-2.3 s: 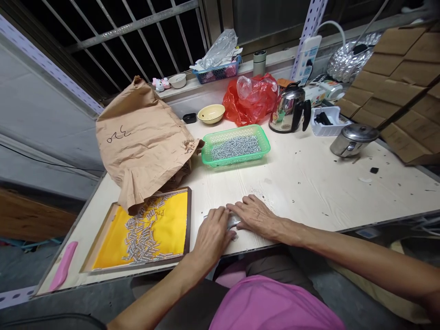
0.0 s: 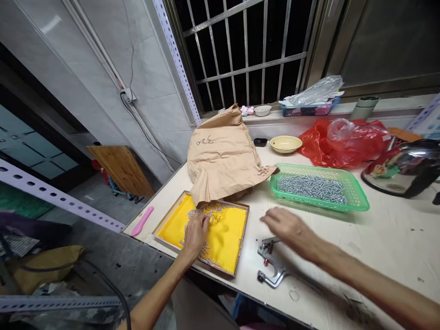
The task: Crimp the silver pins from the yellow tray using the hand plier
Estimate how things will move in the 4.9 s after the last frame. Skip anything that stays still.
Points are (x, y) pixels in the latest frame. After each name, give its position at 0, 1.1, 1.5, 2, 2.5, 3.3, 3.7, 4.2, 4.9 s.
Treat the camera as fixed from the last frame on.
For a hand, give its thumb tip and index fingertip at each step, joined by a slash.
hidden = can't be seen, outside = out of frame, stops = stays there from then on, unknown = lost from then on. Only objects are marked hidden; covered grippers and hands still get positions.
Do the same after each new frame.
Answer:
silver hand plier: (276, 261) (283, 257) (292, 257) (287, 257) (292, 258) (293, 260) (293, 260) (304, 264) (302, 251)
left hand: (208, 218)/(210, 222) (272, 258)/(264, 263) (274, 261)/(264, 266) (269, 260)/(263, 265) (271, 263)/(265, 267) (277, 270)/(263, 269) (281, 270)/(262, 268) (298, 270)/(303, 250) (302, 258)/(298, 258)
right hand: (272, 221)/(268, 225) (308, 275)/(307, 279) (320, 282)/(314, 286) (314, 280)/(306, 279) (318, 282)/(308, 283) (307, 284)/(298, 232) (307, 278)/(303, 242) (307, 280)/(304, 253) (301, 259)/(311, 259)

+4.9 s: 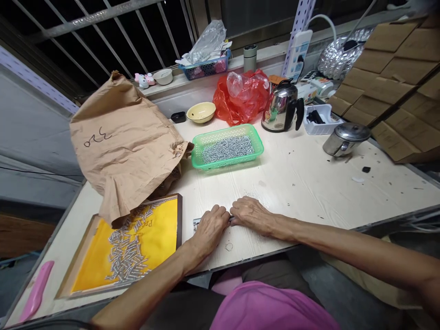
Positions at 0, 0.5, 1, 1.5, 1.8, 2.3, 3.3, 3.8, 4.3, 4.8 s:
silver hand plier: (224, 220) (209, 230) (211, 232) (200, 239) (200, 239) (207, 238) (215, 226) (217, 225) stops
small silver pin: hidden (202, 244) (197, 216) (192, 180) hidden hidden hidden hidden hidden hidden
left hand: (230, 222)/(228, 224) (244, 238)/(245, 226) (252, 274)/(249, 263) (123, 235)/(128, 234) (130, 234)/(133, 240) (135, 237)/(138, 241) (207, 234)/(203, 242) (211, 237)/(205, 245) (213, 240)/(200, 248) (215, 244)/(202, 253)
right hand: (230, 224)/(237, 218) (233, 195)/(235, 196) (203, 248)/(207, 246) (197, 184)/(192, 182) (217, 175)/(213, 164) (238, 229)/(234, 226) (242, 223)/(243, 227) stops

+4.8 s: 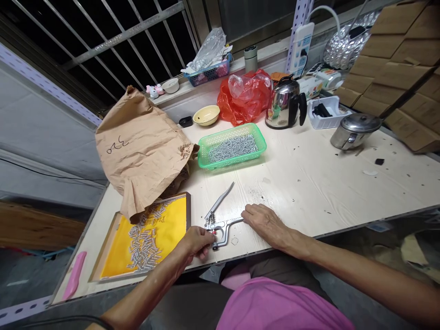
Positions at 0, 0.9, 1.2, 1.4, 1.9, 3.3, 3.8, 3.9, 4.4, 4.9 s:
silver hand plier: (224, 222) (224, 223) (225, 225) (225, 225) (224, 223) (225, 213) (219, 226) (218, 225) (220, 228) (214, 232)
left hand: (221, 237)/(209, 245) (220, 236)/(215, 243) (221, 238)/(214, 246) (222, 239)/(214, 247) (218, 238)/(211, 251) (237, 216)/(236, 208) (249, 234)/(251, 223) (249, 235)/(252, 223) (248, 242)/(250, 234) (152, 227)/(155, 230)
right hand: (247, 219)/(247, 223) (236, 224)/(226, 200) (238, 228)/(227, 202) (239, 230)/(229, 201) (237, 224)/(231, 210) (239, 217)/(239, 206) (229, 194)/(230, 194) (219, 210)/(219, 209) (193, 231)/(196, 234) (215, 166)/(213, 158)

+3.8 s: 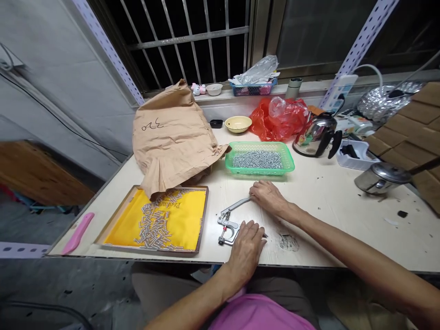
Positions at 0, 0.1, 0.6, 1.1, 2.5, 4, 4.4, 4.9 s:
silver hand plier: (234, 225) (234, 224) (233, 228) (230, 228) (236, 223) (237, 223) (243, 220) (245, 225)
left hand: (263, 241)/(267, 231) (262, 242)/(267, 231) (259, 249)/(262, 242) (167, 206)/(167, 211) (229, 228)/(222, 234) (227, 230)/(217, 243) (247, 228)/(250, 212) (250, 229)/(248, 225)
right hand: (249, 198)/(250, 198) (238, 209)/(237, 209) (210, 221)/(212, 225) (248, 168)/(247, 160) (263, 231)/(258, 235) (252, 229)/(252, 213) (254, 232)/(252, 212) (255, 226)/(257, 225)

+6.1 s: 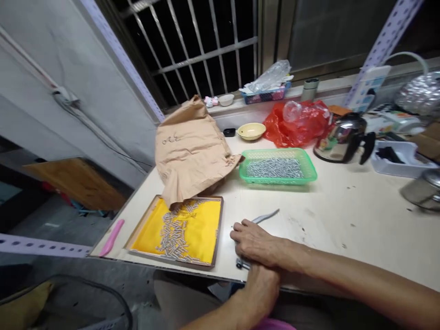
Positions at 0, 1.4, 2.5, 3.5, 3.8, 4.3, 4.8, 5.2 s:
silver hand plier: (254, 244) (253, 242) (264, 236) (267, 234) (266, 233) (266, 230) stops
small silver pin: hidden (201, 217) (248, 248) (249, 250) (250, 249) hidden hidden hidden
left hand: (284, 270)/(292, 258) (204, 217)/(203, 219) (254, 245)/(246, 251) (258, 247)/(245, 255) (253, 248)/(243, 258) (262, 244)/(258, 229) (271, 229)/(268, 233) (272, 239)/(276, 226)
right hand: (239, 249)/(244, 253) (277, 254)/(272, 254) (282, 241)/(282, 246) (277, 243)/(271, 213) (276, 237)/(275, 220) (276, 234)/(275, 224) (271, 229)/(274, 228) (275, 230)/(275, 221)

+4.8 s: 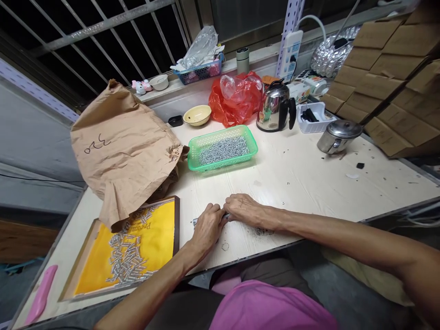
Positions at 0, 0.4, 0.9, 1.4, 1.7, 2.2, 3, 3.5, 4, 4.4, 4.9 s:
silver hand plier: (220, 218) (218, 221) (208, 238) (201, 244) (201, 245) (201, 245) (201, 245) (212, 231) (216, 231) stops
small silver pin: hidden hidden hidden hidden hidden hidden (144, 249) (202, 244) (204, 248) stops
left hand: (226, 216)/(225, 221) (228, 226)/(230, 212) (246, 252)/(246, 237) (228, 256)/(227, 237) (141, 244)/(139, 245) (140, 247)/(141, 247) (150, 255)/(149, 247) (206, 239)/(203, 246) (211, 242)/(204, 250) (214, 247)/(199, 255) (214, 247)/(200, 255)
right hand: (227, 217)/(231, 214) (230, 217)/(230, 208) (209, 231)/(211, 231) (176, 215)/(175, 215) (216, 160)/(216, 150) (163, 228)/(164, 228) (161, 243)/(158, 235) (241, 231)/(236, 231) (243, 230)/(238, 232) (245, 231)/(239, 233) (236, 238)/(219, 206)

